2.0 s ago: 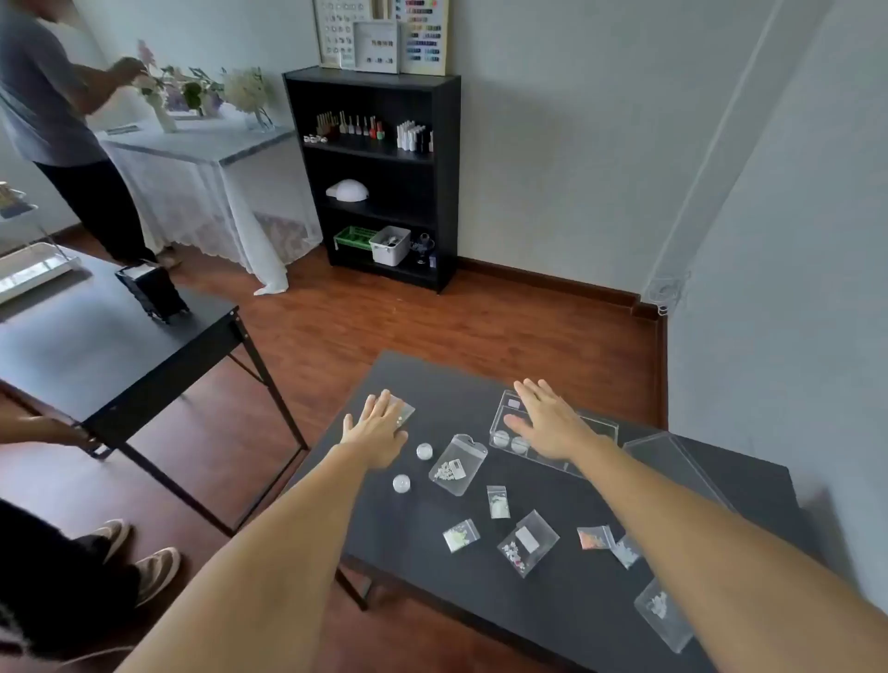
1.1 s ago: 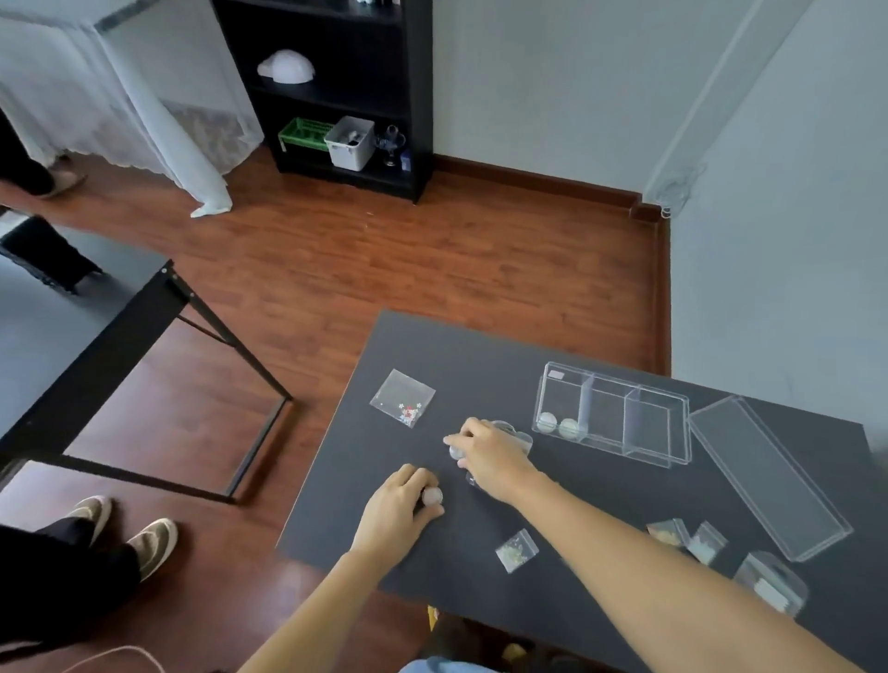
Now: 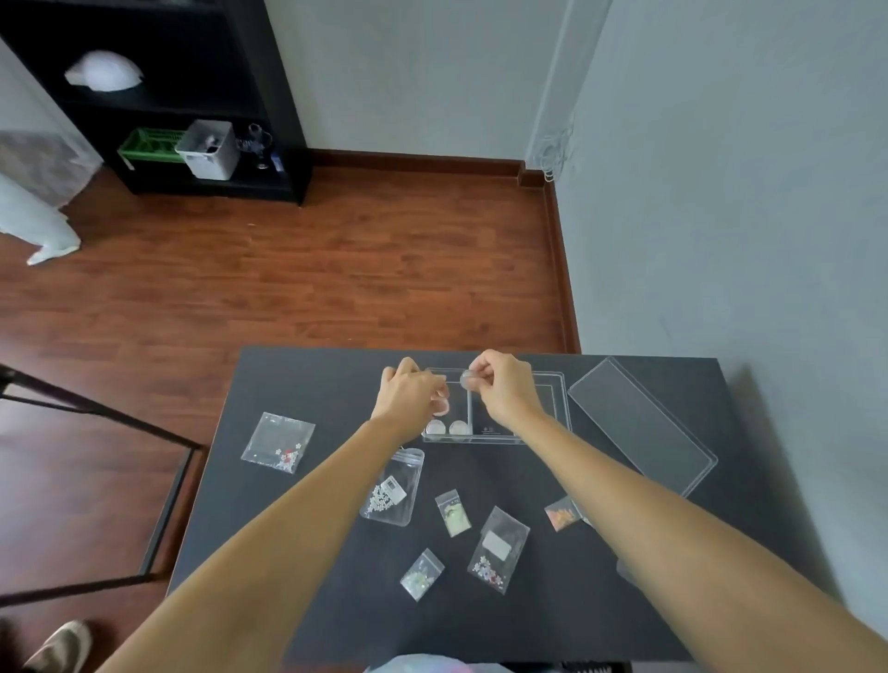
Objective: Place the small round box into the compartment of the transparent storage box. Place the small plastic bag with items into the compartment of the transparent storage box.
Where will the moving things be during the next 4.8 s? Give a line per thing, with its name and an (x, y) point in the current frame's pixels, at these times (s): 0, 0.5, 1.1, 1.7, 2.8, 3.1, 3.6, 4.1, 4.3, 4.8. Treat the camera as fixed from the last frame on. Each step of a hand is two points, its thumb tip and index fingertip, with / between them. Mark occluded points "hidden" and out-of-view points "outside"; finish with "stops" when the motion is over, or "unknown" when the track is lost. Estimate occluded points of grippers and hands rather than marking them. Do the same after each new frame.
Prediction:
small round white box: (469, 379) (460, 381) (454, 411) stops
small zip bag of yellowish pieces: (422, 573) (422, 573) (422, 573) (422, 573) (422, 568) (451, 471) (490, 419) stops
small zip bag of pale green pieces: (452, 512) (452, 512) (452, 512) (452, 512) (454, 523) (497, 460) (531, 408) (521, 404) (520, 400) (503, 411)
left hand: (434, 400)/(445, 400) (420, 406)/(432, 406) (419, 407)/(421, 373) (417, 405)/(421, 371) (427, 564)/(420, 562) (450, 470)/(447, 469) (483, 403)/(485, 403) (461, 418)/(476, 421) (471, 413)/(479, 406) (506, 484)/(507, 482)
right hand: (468, 378)/(472, 377) (462, 378)/(462, 377) (459, 400)/(461, 399) (458, 401)/(459, 390) (454, 512)/(462, 513) (502, 454)/(505, 455) (535, 401)/(534, 404) (527, 401)/(532, 402) (525, 396)/(532, 398) (505, 407)/(507, 409)

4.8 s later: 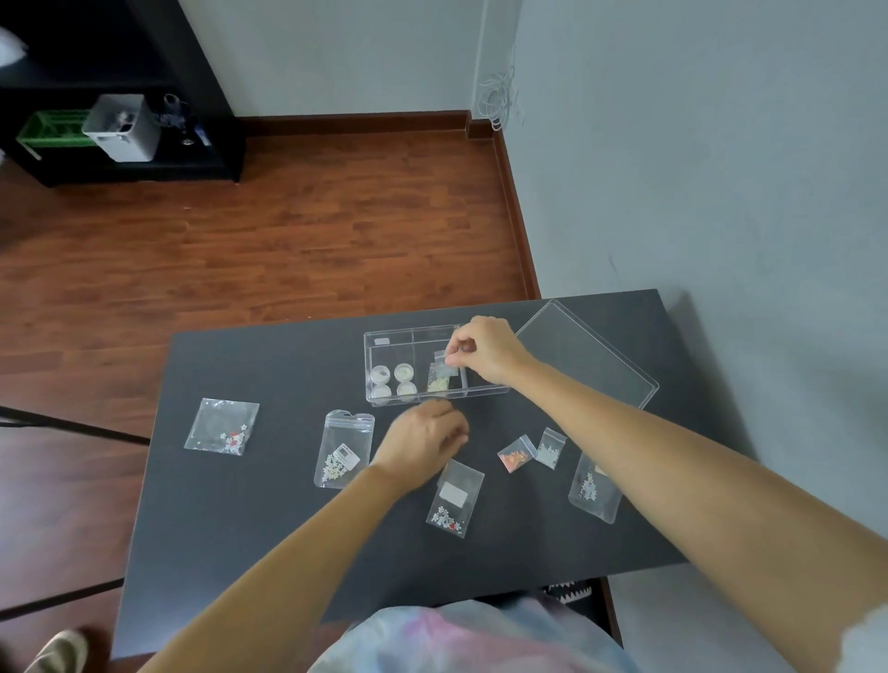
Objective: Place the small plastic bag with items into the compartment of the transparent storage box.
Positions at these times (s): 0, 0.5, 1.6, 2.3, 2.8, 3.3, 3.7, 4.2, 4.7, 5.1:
small zip bag of orange pieces: (516, 454) (519, 451) (482, 421) (438, 379) (436, 380) (434, 387) hidden hidden hidden hidden
small zip bag of white pieces: (549, 448) (549, 448) (553, 452) (552, 418) (520, 391) (456, 362) (435, 378) stops
clear pouch of white charms: (343, 450) (343, 450) (343, 450) (343, 450) (343, 450) (343, 450) (337, 459) (338, 465) (325, 430) (403, 358)
labelled bag of multicoloured beads: (454, 500) (454, 500) (454, 500) (454, 500) (454, 500) (454, 500) (454, 500) (454, 500) (454, 500) (464, 484)
left hand: (456, 434)/(457, 432) (510, 460)/(507, 449) (476, 415)/(473, 422) (435, 369)/(434, 365) (433, 373)/(432, 363) (330, 369)/(327, 357) (345, 443)/(341, 405) (339, 445)/(330, 430) (329, 406)/(316, 400) (398, 333)/(391, 335)
right hand: (448, 360)/(451, 361) (452, 360)/(446, 349) (560, 453)/(565, 446) (566, 412)/(562, 418) (528, 382)/(530, 389) (470, 351)/(466, 361) (447, 367)/(442, 373) (449, 367)/(441, 349) (453, 512)/(465, 448) (469, 485)/(478, 457)

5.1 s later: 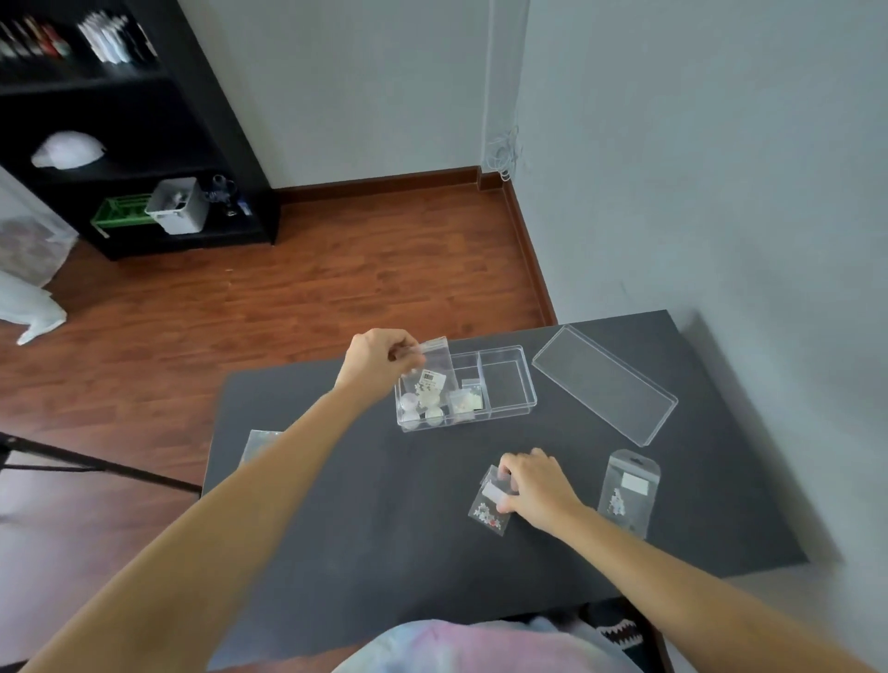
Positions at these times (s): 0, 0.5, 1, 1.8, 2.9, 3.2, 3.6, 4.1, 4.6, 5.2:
clear pouch of white charms: (430, 373) (508, 357) (515, 373) (517, 370) hidden hidden hidden hidden hidden hidden
labelled bag of multicoloured beads: (493, 501) (545, 444) (566, 425) (561, 398) (506, 386) (502, 388) (503, 386) (511, 381) (511, 381) hidden
square clear bag of red and white beads: (257, 445) (257, 445) (257, 445) (257, 445) (257, 445) (257, 445) (257, 445) (276, 447) (310, 454) (420, 388)
left hand: (424, 358)/(418, 361) (487, 345)/(489, 355) (500, 372)/(499, 363) (496, 380)/(493, 364) (442, 401)/(411, 370) (442, 401)/(414, 371) (440, 399)/(412, 370) (274, 454)/(239, 437) (292, 462)/(292, 459) (410, 397)/(398, 379)
right hand: (498, 504)/(505, 476) (553, 444)/(556, 445) (578, 426)/(579, 428) (568, 400)/(571, 400) (514, 366)/(515, 374) (517, 382)/(511, 365) (512, 374)/(508, 379) (444, 404)/(438, 406) (338, 440)/(330, 414) (438, 391)/(437, 391)

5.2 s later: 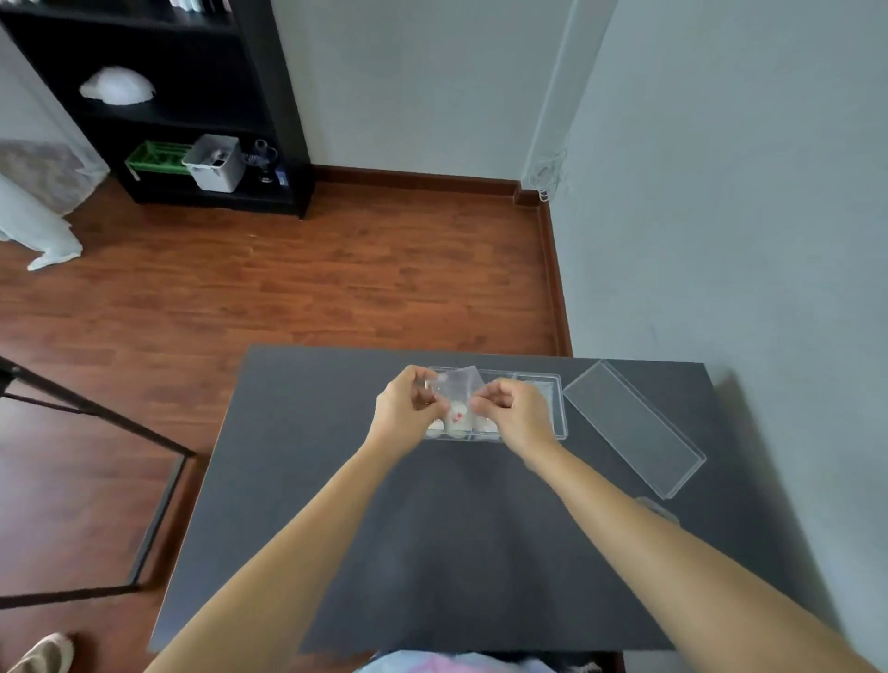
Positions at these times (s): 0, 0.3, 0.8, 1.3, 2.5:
square clear bag of red and white beads: (457, 398) (537, 401) (540, 409) (549, 409) (546, 413)
labelled clear pouch of white beads: (658, 511) (658, 511) (658, 511) (658, 511) (679, 539)
left hand: (445, 405)/(436, 385) (515, 402)/(521, 398) (522, 407)/(531, 398) (527, 402)/(542, 390) (636, 512)/(643, 505)
right hand: (474, 405)/(475, 405) (558, 409)/(565, 399) (555, 412)/(550, 396) (574, 417)/(562, 401) (665, 541)/(671, 540)

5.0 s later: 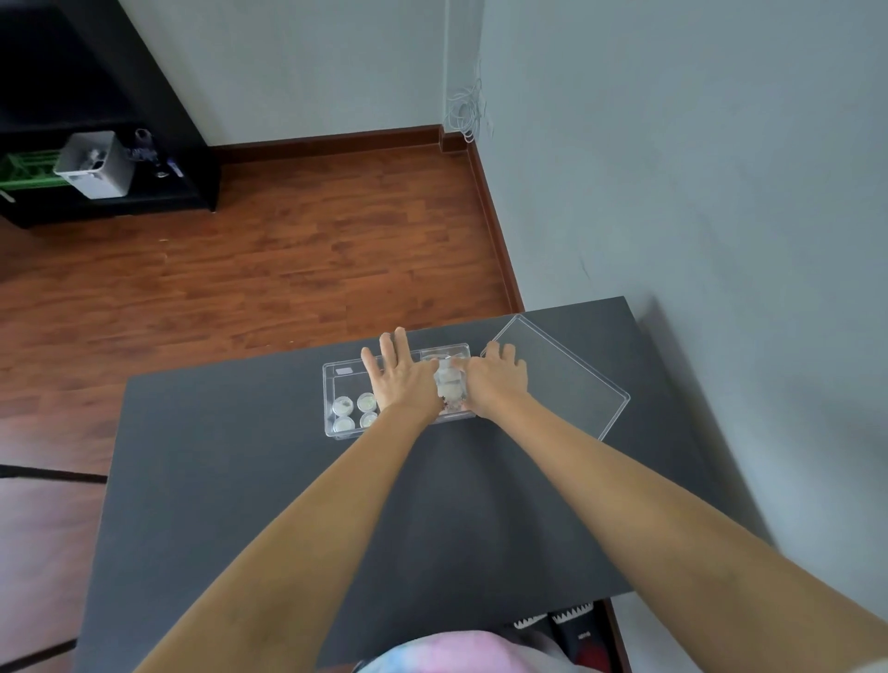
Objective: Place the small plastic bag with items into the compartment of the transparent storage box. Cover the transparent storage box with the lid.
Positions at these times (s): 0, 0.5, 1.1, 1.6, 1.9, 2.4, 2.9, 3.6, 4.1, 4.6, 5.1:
transparent rectangular lid: (559, 379) (559, 379) (559, 379) (559, 379) (559, 379) (559, 379) (564, 374) (432, 337) (386, 354) (396, 387) (397, 391)
left hand: (436, 396)/(438, 366) (429, 399)/(405, 353) (438, 399)/(429, 371) (440, 393)/(441, 372) (429, 389)/(433, 366) (499, 355)/(502, 336) (520, 342)/(522, 315) (345, 332)/(352, 308) (303, 362)/(310, 357) (321, 401)/(335, 397) (324, 413)/(334, 401)
right hand: (468, 394)/(458, 362) (454, 401)/(451, 360) (460, 399)/(454, 364) (459, 392)/(450, 365) (467, 390)/(456, 358) (552, 399)/(561, 373) (603, 405)/(618, 385) (512, 359)/(511, 324) (466, 339)/(475, 338) (473, 363)/(477, 381) (472, 379)/(480, 400)

